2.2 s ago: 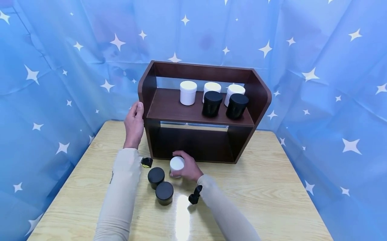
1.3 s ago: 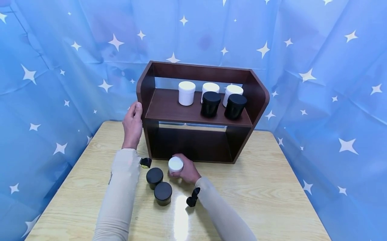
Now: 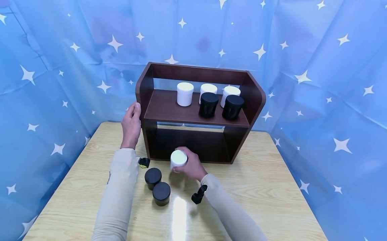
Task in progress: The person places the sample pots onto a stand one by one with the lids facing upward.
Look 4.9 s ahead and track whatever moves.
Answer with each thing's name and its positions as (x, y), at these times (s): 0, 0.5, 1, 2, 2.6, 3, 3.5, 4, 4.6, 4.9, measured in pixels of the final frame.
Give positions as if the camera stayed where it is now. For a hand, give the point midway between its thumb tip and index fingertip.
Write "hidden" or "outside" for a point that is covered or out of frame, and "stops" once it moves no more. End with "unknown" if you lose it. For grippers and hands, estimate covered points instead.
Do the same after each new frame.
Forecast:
white sample pot: (178, 161) (179, 160) (178, 159) (178, 153) (178, 149) (179, 147) (181, 140) (181, 136) (181, 131) (182, 125)
right hand: (178, 160) (178, 160) (178, 158) (177, 152) (177, 148) (177, 146) (180, 139) (180, 134) (180, 129) (182, 123)

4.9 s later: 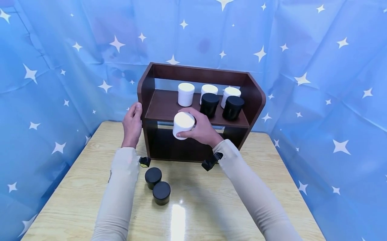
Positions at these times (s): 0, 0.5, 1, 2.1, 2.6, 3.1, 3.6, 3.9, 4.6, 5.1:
white sample pot: (183, 125) (183, 116) (184, 111) (183, 107) stops
right hand: (183, 123) (183, 113) (184, 107) (184, 102) (186, 101) (187, 99) (187, 99) (186, 98) (185, 94) (183, 90)

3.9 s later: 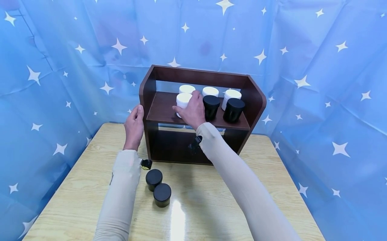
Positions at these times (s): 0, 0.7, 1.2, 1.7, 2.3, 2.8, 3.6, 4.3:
right hand: (187, 100) (186, 95) (185, 92) (185, 86) (181, 89) (179, 104) (174, 141) (169, 158)

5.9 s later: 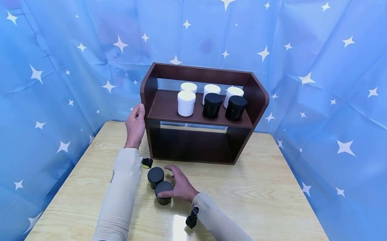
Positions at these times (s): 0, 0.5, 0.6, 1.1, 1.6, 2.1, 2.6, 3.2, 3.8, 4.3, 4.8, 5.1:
black sample pot: (164, 193) (164, 193) (164, 193) (164, 192) (164, 192) (164, 192) (164, 192) (167, 190) (170, 186) (172, 182) (173, 179) (174, 178)
right hand: (165, 180) (162, 185) (162, 185) (163, 188) (163, 190) (163, 193) (162, 193) (165, 190) (169, 185) (171, 181) (172, 178) (172, 178)

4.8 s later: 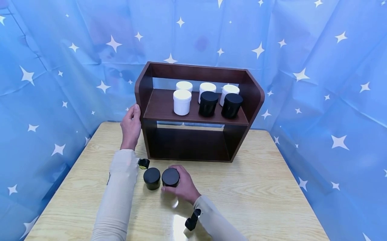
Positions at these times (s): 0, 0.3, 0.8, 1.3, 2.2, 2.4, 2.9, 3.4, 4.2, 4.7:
black sample pot: (171, 179) (171, 178) (172, 174) (171, 173) (171, 173) (171, 172) (171, 172) (172, 169) (172, 166) (172, 164)
right hand: (170, 178) (170, 177) (170, 173) (170, 172) (169, 174) (169, 173) (169, 172) (170, 169) (170, 166) (169, 165)

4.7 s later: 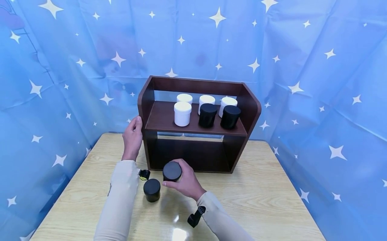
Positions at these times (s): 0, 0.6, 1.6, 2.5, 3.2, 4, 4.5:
black sample pot: (172, 173) (172, 171) (172, 168) (170, 163) (170, 159) (168, 153) (169, 150)
right hand: (170, 173) (170, 172) (170, 168) (168, 163) (168, 159) (166, 152) (168, 148)

